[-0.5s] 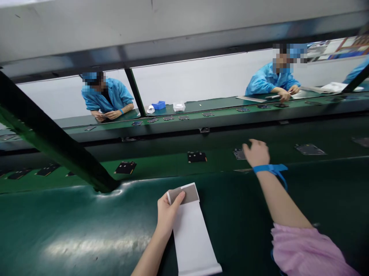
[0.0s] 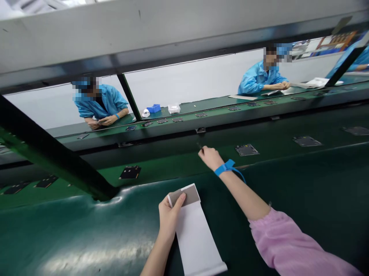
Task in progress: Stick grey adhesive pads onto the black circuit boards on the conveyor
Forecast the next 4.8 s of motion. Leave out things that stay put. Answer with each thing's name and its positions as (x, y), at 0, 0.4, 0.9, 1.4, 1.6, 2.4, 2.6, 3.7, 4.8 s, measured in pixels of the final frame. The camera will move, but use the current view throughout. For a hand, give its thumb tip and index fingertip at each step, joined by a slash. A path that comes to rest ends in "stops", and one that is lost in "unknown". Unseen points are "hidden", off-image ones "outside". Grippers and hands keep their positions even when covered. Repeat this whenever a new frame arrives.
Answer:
white backing strip with grey adhesive pads: (194, 228) (194, 232) (191, 233) (185, 235) (177, 237) (168, 232) (168, 232) (163, 229) (158, 224)
black circuit board: (201, 147) (224, 158) (224, 158) (224, 158) (224, 158) (224, 158) (224, 158) (224, 158) hidden
left hand: (184, 193)/(182, 196) (184, 194)/(183, 197) (183, 193)/(181, 201) (171, 192)/(176, 192) (166, 194)/(172, 195) (163, 193)/(168, 197) (163, 194)/(168, 197) (154, 191)/(157, 200) (145, 187)/(152, 195)
right hand: (202, 152)/(203, 152) (229, 144)/(230, 140) (179, 188)/(181, 192) (175, 188)/(179, 192) (172, 188)/(177, 192) (165, 163)/(167, 165) (168, 163)/(169, 165) (151, 188)/(158, 189) (145, 163)/(148, 167)

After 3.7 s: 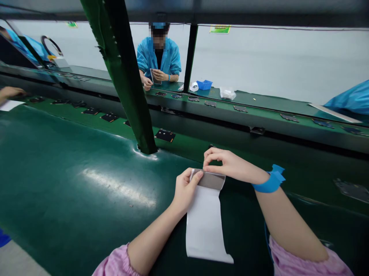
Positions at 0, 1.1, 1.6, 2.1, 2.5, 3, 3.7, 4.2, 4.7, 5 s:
white backing strip with grey adhesive pads: (205, 213) (201, 206) (201, 204) (203, 206) (206, 209) (208, 210) (210, 210) (201, 201) (202, 209) (204, 211)
black circuit board: (199, 147) (199, 147) (199, 147) (199, 147) (260, 160) (299, 162) (341, 183) stops
black circuit board: (165, 136) (165, 136) (165, 136) (165, 136) (165, 136) (165, 136) (214, 145) (220, 155) (227, 168) (259, 162)
left hand: (202, 171)/(199, 180) (194, 163)/(195, 173) (196, 163)/(196, 173) (196, 165)/(196, 174) (197, 166)/(194, 177) (200, 168)/(195, 177) (200, 165)/(194, 176) (197, 166)/(195, 173) (198, 167)/(196, 175) (201, 168)/(199, 176)
right hand: (203, 167)/(207, 172) (186, 137)/(186, 141) (191, 139)/(191, 141) (207, 137)/(208, 137) (243, 157)/(254, 156) (292, 155)/(290, 148) (199, 145)/(209, 143) unknown

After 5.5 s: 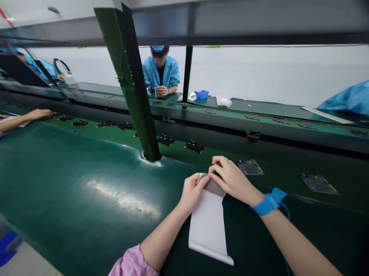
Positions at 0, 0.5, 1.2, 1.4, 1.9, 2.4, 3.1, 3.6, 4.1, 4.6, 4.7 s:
white backing strip with grey adhesive pads: (208, 216) (207, 210) (208, 208) (209, 210) (209, 211) (212, 213) (210, 210) (211, 213) stops
black circuit board: (194, 146) (194, 146) (194, 146) (194, 146) (194, 146) (194, 146) hidden hidden (259, 155) (290, 176) (290, 176)
left hand: (209, 176)/(204, 186) (202, 170)/(198, 181) (204, 171)/(202, 182) (204, 172)/(201, 183) (206, 173)/(202, 184) (207, 174)/(209, 182) (206, 172)/(207, 183) (207, 173)/(208, 183) stops
right hand: (210, 172)/(212, 177) (215, 153)/(215, 157) (215, 149)/(215, 151) (217, 149)/(218, 150) (205, 169)/(205, 174) (209, 169)/(209, 174) (207, 147)/(207, 149) (219, 146)/(221, 143) (253, 152)/(256, 155) (266, 161)/(261, 150) (244, 161)/(233, 152)

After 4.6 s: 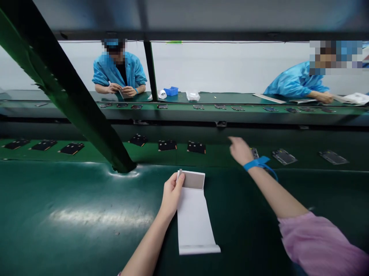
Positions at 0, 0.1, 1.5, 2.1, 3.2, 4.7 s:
black circuit board: (196, 147) (196, 147) hidden (296, 148) stops
black circuit board: (167, 145) (167, 145) (167, 145) (167, 145) (167, 145) (235, 153)
left hand: (184, 174)/(184, 183) (184, 173)/(184, 183) (191, 179)/(185, 181) (187, 176)/(187, 185) (186, 175)/(187, 185) (178, 172)/(180, 179)
right hand: (232, 146)/(227, 137) (215, 150)/(206, 143) unknown

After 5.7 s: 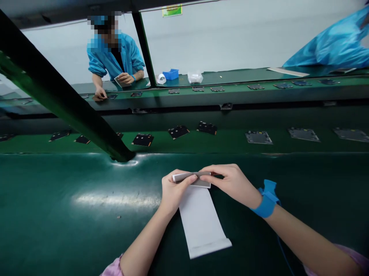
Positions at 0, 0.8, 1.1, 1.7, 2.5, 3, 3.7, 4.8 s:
white backing strip with grey adhesive pads: (199, 213) (200, 207) (200, 203) (200, 208) (198, 204) (200, 202) (198, 209) (199, 210)
right hand: (202, 175)/(200, 178) (225, 126)/(225, 129) (228, 124)/(228, 127) (226, 131)/(224, 133) (214, 125)/(217, 129) (218, 126)/(219, 124) (201, 167)/(205, 173) (210, 136)/(211, 136)

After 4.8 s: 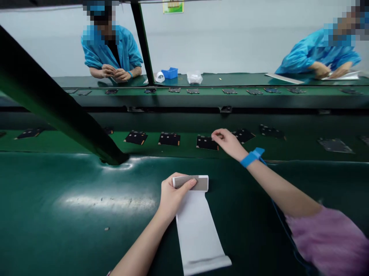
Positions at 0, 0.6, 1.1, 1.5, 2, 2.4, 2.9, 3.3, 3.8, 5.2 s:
white backing strip with grey adhesive pads: (197, 222) (194, 221) (193, 217) (194, 220) (193, 221) (192, 217) (192, 217) (194, 217) (192, 219) (190, 210)
right hand: (209, 139)/(211, 139) (198, 163)/(200, 170) (189, 135)/(191, 137) (196, 132)/(198, 127) (192, 172)/(196, 177) (182, 139)/(184, 141) (181, 136)/(183, 137) (189, 153)/(192, 156) (188, 170)/(191, 174) (160, 135)/(168, 127)

